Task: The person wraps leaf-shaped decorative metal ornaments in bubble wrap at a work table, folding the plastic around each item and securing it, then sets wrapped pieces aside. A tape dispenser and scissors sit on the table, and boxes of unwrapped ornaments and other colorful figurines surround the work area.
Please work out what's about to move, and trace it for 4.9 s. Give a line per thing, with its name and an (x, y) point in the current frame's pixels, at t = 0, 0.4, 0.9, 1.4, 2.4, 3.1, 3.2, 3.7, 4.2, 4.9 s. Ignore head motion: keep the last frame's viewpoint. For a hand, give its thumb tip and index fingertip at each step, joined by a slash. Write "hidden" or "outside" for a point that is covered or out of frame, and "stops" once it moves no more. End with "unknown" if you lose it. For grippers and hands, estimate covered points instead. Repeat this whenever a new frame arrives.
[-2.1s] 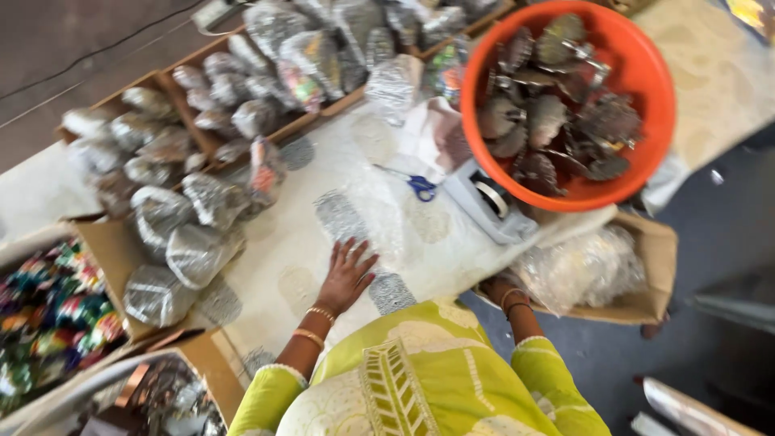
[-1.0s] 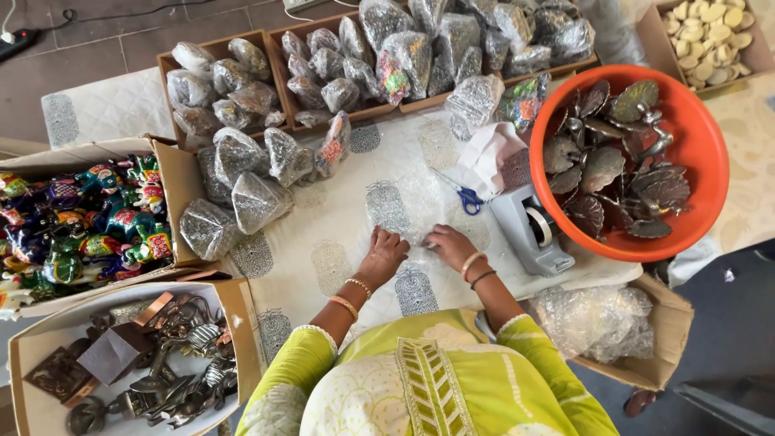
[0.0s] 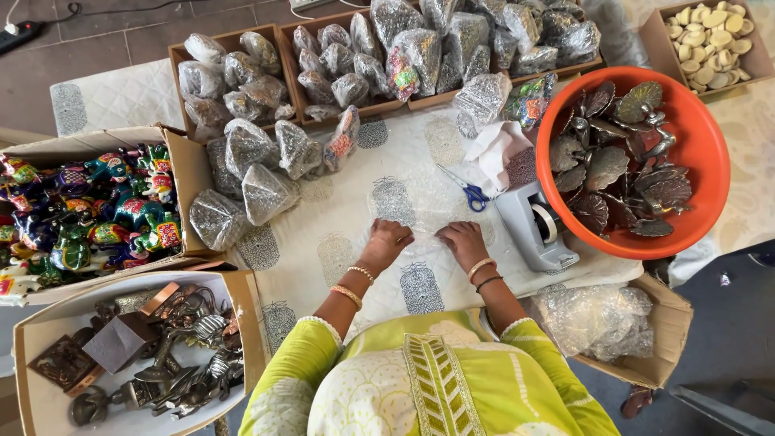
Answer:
left hand: (412, 240)/(409, 237) (410, 244)/(407, 242) (411, 243)/(413, 229) (414, 248)/(416, 234) (419, 240)/(416, 238) (424, 244)/(422, 232) (428, 250)/(429, 232) (417, 251)/(427, 241) (417, 262)/(423, 231) (412, 247)/(409, 244)
right hand: (442, 239)/(438, 237) (445, 238)/(442, 236) (447, 249)/(445, 244) (441, 251)/(435, 242) (442, 241)/(438, 239) (441, 245)/(439, 241) (439, 245)/(438, 241) (430, 248)/(428, 243) (437, 247)/(438, 247) (427, 253)/(426, 246)

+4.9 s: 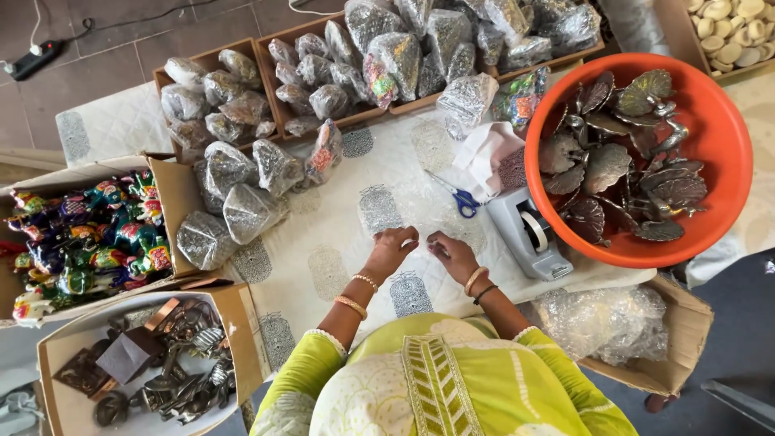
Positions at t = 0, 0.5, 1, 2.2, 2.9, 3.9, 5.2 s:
left hand: (416, 244)/(413, 242) (417, 257)/(413, 251) (408, 258)/(413, 243) (404, 263)/(407, 253) (412, 259)/(415, 243) (423, 250)/(416, 247) (424, 252)/(425, 242)
right hand: (431, 250)/(430, 243) (435, 249)/(430, 245) (426, 256)/(428, 249) (422, 267)/(417, 256) (432, 257)/(427, 250) (426, 258)/(431, 252) (437, 258)/(440, 251)

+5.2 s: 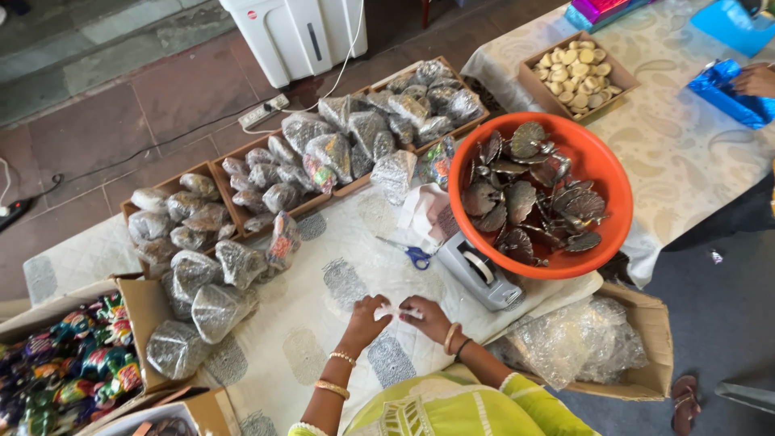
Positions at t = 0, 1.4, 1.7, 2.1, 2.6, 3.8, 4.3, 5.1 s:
clear bubble wrap sheet: (378, 283) (402, 321) (401, 321) (401, 324) (398, 327) (397, 323) (401, 324) (406, 326)
left hand: (387, 315)/(386, 305) (394, 298)/(393, 295) (391, 292)/(390, 291) (396, 300)/(394, 292) (390, 287)/(394, 294) (393, 296)/(385, 270) (398, 308)/(394, 273) (406, 313)/(406, 290)
right hand: (400, 317)/(402, 310) (410, 294)/(410, 283) (407, 295)/(405, 285) (410, 293)/(407, 289) (400, 309)/(399, 286) (400, 293)/(399, 284) (411, 275)/(409, 276) (411, 270)/(410, 269)

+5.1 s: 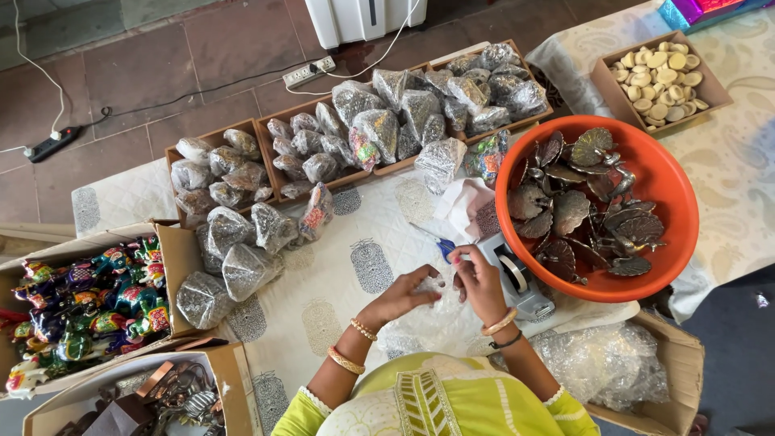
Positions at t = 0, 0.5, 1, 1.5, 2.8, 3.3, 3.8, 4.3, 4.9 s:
clear bubble wrap sheet: (436, 317) (434, 307) (432, 310) (429, 314) (419, 297) stops
blue-handled scissors: (438, 240) (438, 240) (438, 240) (438, 240) (454, 281) (424, 309) (415, 302) (445, 269) hidden
left hand: (439, 305)/(442, 281) (429, 271)/(427, 266) (425, 272)/(421, 266) (434, 287)/(430, 273) (401, 272)/(399, 268) (407, 271)/(405, 268) (412, 275)/(411, 271) (394, 270)/(397, 270) (392, 269)/(397, 272)
right hand: (451, 263)/(450, 261) (433, 285)/(439, 282) (432, 292)/(440, 291) (431, 291)/(439, 289) (460, 297)/(457, 272) (444, 313)/(426, 315) (430, 314)/(418, 306) (444, 279)/(454, 255) (433, 256)/(435, 239)

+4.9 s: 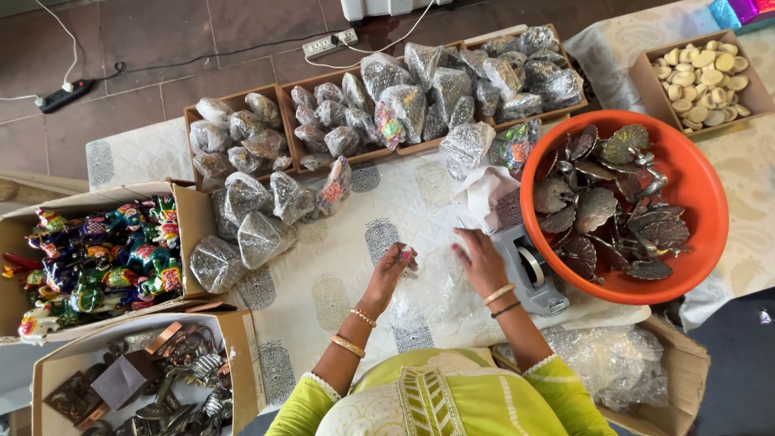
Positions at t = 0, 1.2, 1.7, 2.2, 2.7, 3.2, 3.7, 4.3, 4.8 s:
clear bubble wrap sheet: (436, 288) (431, 291) (435, 291) (434, 289) (436, 289) (428, 261) (435, 268) (418, 274) (405, 267)
left hand: (408, 254)/(412, 257) (411, 262)/(406, 256) (419, 272)/(405, 281) (402, 279)/(412, 272) (398, 281)/(408, 252) (413, 274)/(401, 245) (420, 288)/(419, 281) (365, 296)/(369, 291) (385, 283)/(382, 277)
right hand: (451, 243)/(453, 227) (439, 253)/(442, 254) (445, 249)/(448, 252) (444, 242)/(449, 245) (437, 248)/(443, 247) (444, 260)/(445, 253) (444, 258)/(448, 252) (472, 249)/(474, 240) (448, 260)/(446, 251)

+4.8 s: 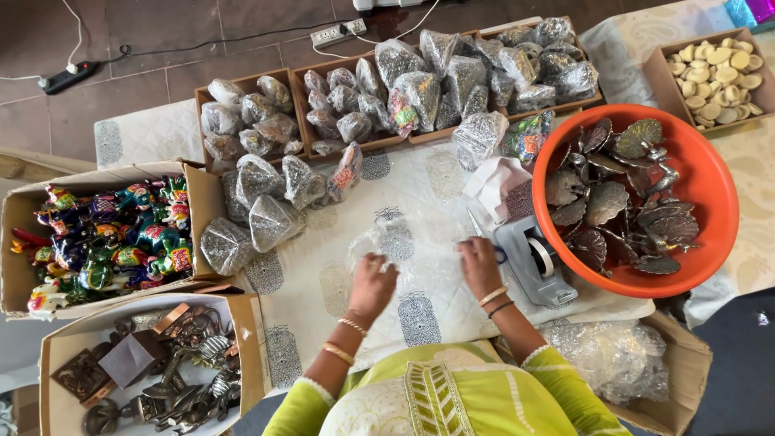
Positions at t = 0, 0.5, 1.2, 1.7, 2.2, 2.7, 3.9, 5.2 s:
clear bubble wrap sheet: (418, 257) (410, 260) (396, 255) (397, 247) (399, 250) (400, 250) (403, 249) (409, 256)
left hand: (397, 272)/(394, 266) (395, 283)/(394, 272) (365, 241)/(378, 222) (370, 226)/(367, 217) (378, 212)/(373, 210) (373, 215)/(369, 215) (389, 264)/(382, 227) (413, 283)/(412, 247)
right hand: (461, 253)/(460, 244) (436, 241)/(438, 230) (402, 259)/(397, 208) (401, 246)/(395, 212) (407, 243)/(398, 222) (401, 227)/(389, 211) (429, 286)/(430, 253) (438, 215)/(444, 211)

